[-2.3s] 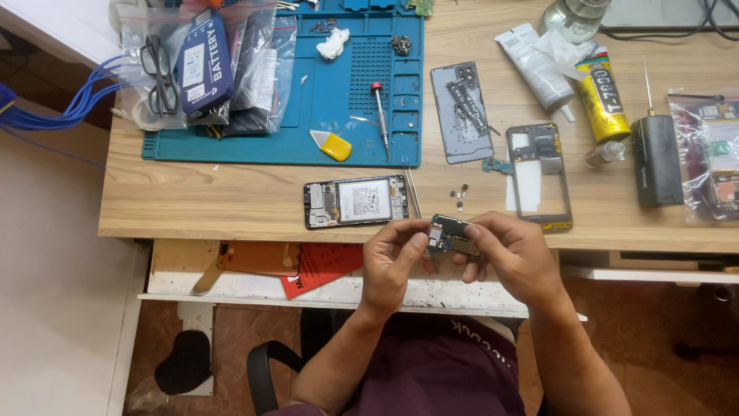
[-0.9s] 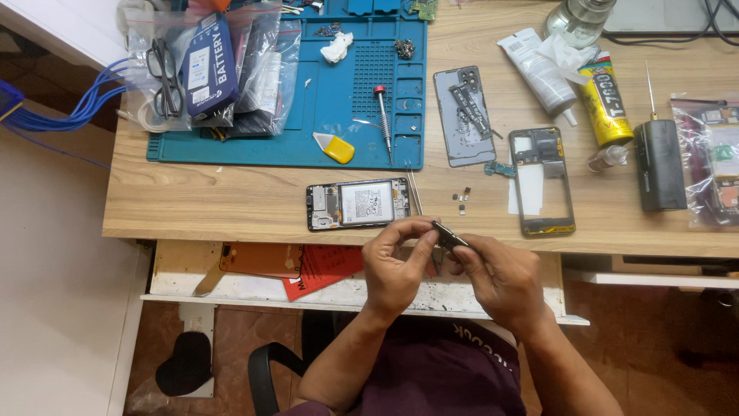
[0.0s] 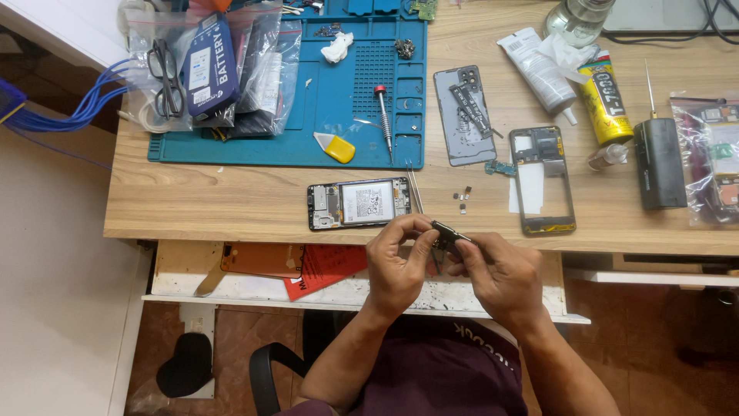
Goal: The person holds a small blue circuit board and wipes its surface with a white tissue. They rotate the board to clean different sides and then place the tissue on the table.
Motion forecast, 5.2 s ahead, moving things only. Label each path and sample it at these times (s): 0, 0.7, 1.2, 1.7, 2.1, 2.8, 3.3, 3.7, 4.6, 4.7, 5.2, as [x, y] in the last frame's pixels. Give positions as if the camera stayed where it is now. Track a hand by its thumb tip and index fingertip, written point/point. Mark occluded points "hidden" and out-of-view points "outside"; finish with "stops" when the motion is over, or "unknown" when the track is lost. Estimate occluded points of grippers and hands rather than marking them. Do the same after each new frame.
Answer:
small blue circuit board: [451, 238] [456, 235] [472, 230] [503, 218] [501, 220] [504, 216] [498, 218] [485, 224] [494, 219] stops
square black camera module: hidden [430, 226] [425, 214] [444, 210] [451, 213] [452, 213] hidden hidden [452, 207] stops
left hand: [433, 229]/[429, 231] [436, 232]/[423, 217] [421, 217]/[418, 207] [441, 211]/[445, 209] [448, 216]/[450, 215] [445, 220]/[447, 221] [444, 209]/[445, 212] [444, 201]/[445, 201] [444, 214]/[448, 214] [445, 214]/[450, 216] [447, 218]/[449, 220]
right hand: [463, 241]/[457, 248] [467, 235]/[461, 239] [488, 224]/[474, 230] [523, 215]/[508, 222] [520, 216]/[505, 221] [525, 214]/[509, 217] [515, 219]/[501, 217] [489, 243]/[487, 220] [494, 241]/[521, 185] stops

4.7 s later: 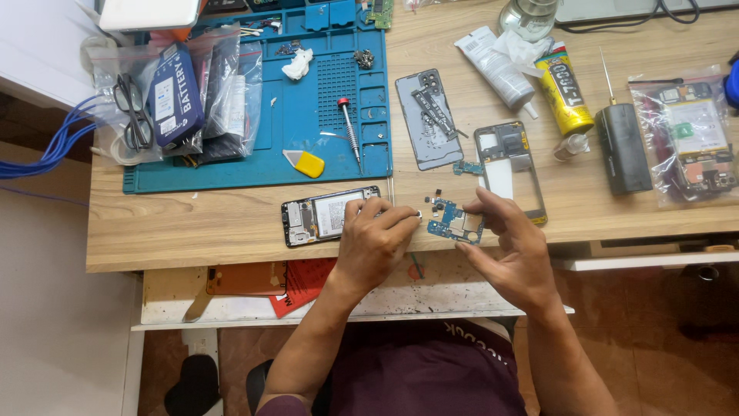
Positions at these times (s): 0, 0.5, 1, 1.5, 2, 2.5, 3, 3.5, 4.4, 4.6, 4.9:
small blue circuit board: [456, 223] [455, 225] [446, 231] [441, 228] stops
left hand: [413, 221]/[418, 222] [414, 225]/[416, 227] [429, 245]/[422, 209] [425, 242]/[425, 240] [426, 248]/[427, 244] [425, 248]/[426, 248] [425, 248]/[426, 248] [425, 247]/[426, 247] [420, 246]/[423, 248] [418, 247]/[421, 249] [424, 249]/[407, 229]
right hand: [459, 245]/[478, 186] [459, 247]/[481, 187] [466, 229]/[457, 226] [454, 232]/[453, 232] [455, 233]/[451, 235] stops

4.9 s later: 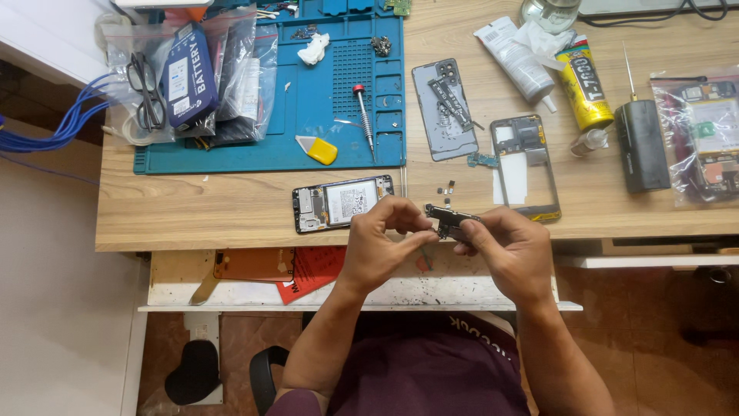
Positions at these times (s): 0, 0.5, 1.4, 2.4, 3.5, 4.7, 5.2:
small blue circuit board: [453, 222] [468, 218] [519, 203] [519, 205] [518, 209] [516, 213] [458, 225]
tiny black camera module: [424, 225] [417, 214] hidden [428, 193] stops
left hand: [439, 237]/[422, 216] [429, 221]/[412, 201] [417, 195]/[433, 177] [424, 193]/[424, 192] [457, 230]/[451, 213] [471, 223]/[462, 189] [433, 232]/[433, 217]
right hand: [465, 222]/[462, 228] [482, 217]/[476, 221] [535, 208]/[531, 208] [537, 207]/[531, 207] [536, 213]/[530, 211] [533, 215]/[527, 216] [495, 221]/[476, 217]

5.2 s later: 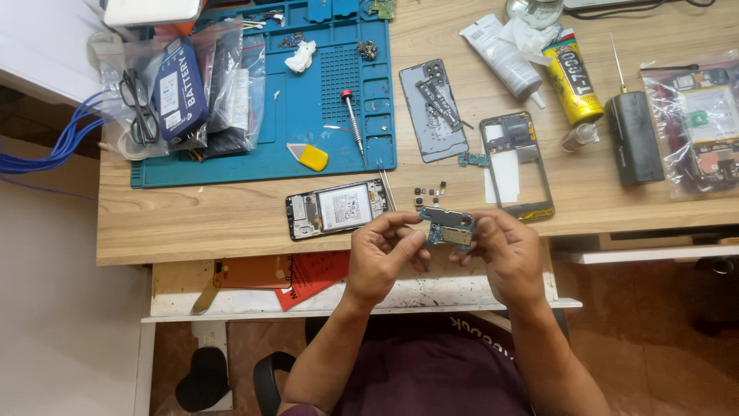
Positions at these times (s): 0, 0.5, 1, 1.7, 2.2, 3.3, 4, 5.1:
small blue circuit board: [447, 226] [439, 228] [429, 239] [436, 238] [430, 242] [417, 261] [426, 250] [371, 220]
left hand: [421, 235]/[422, 220] [412, 238]/[413, 222] [403, 231]/[419, 212] [404, 234]/[420, 218] [415, 251]/[419, 226] [414, 274]/[414, 225] [422, 268]/[431, 215] [350, 223]/[369, 185]
right hand: [484, 221]/[465, 218] [447, 253]/[456, 212] [439, 241]/[431, 252] [432, 268]/[468, 226] [433, 268]/[467, 224] [426, 296]/[446, 259] [509, 251]/[513, 249] [584, 157]/[579, 168]

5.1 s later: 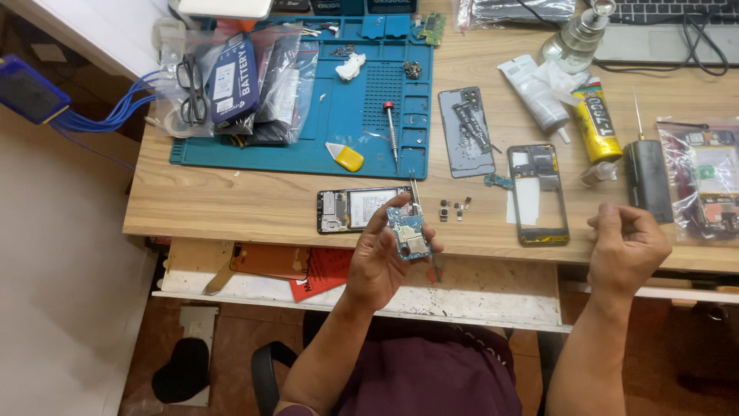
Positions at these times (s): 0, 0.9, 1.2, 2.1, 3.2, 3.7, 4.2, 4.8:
small blue circuit board: [408, 232] [427, 175] [441, 186] [454, 204] stops
small clear bottle: [599, 173] [599, 173] [604, 184] [481, 172] [465, 175] [472, 172] [457, 175] [465, 176]
left hand: [389, 232]/[407, 199] [405, 166]/[419, 140] [416, 167]/[444, 150] [432, 182]/[469, 171] stops
right hand: [608, 202]/[602, 210] [589, 190]/[633, 176] [593, 183]/[616, 178] [501, 173]/[483, 166] [482, 173]/[470, 161] [487, 174]/[474, 165] [473, 188]/[460, 179] [484, 173]/[471, 168]

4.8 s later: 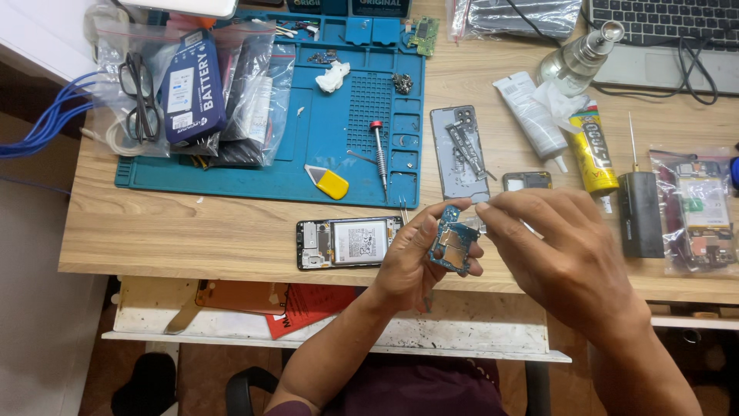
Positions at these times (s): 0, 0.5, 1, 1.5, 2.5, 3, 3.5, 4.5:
small blue circuit board: [454, 243] [449, 236] [445, 230] [446, 234] [448, 235] stops
white tissue: [560, 103] [560, 103] [560, 103] [560, 99] [500, 171] [458, 221] [446, 211] [451, 206]
small clear bottle: [472, 217] [629, 217] [593, 225] stops
left hand: [430, 220]/[469, 206] [428, 213]/[459, 200] [420, 210]/[452, 196] [423, 214]/[455, 197] [422, 214]/[457, 198] stops
right hand: [497, 220]/[482, 214] [616, 223]/[641, 201] [639, 218]/[676, 202] [574, 118]/[556, 111] [507, 222]/[500, 209] [477, 224]/[465, 214] [467, 218]/[448, 215] [462, 209]/[456, 218]

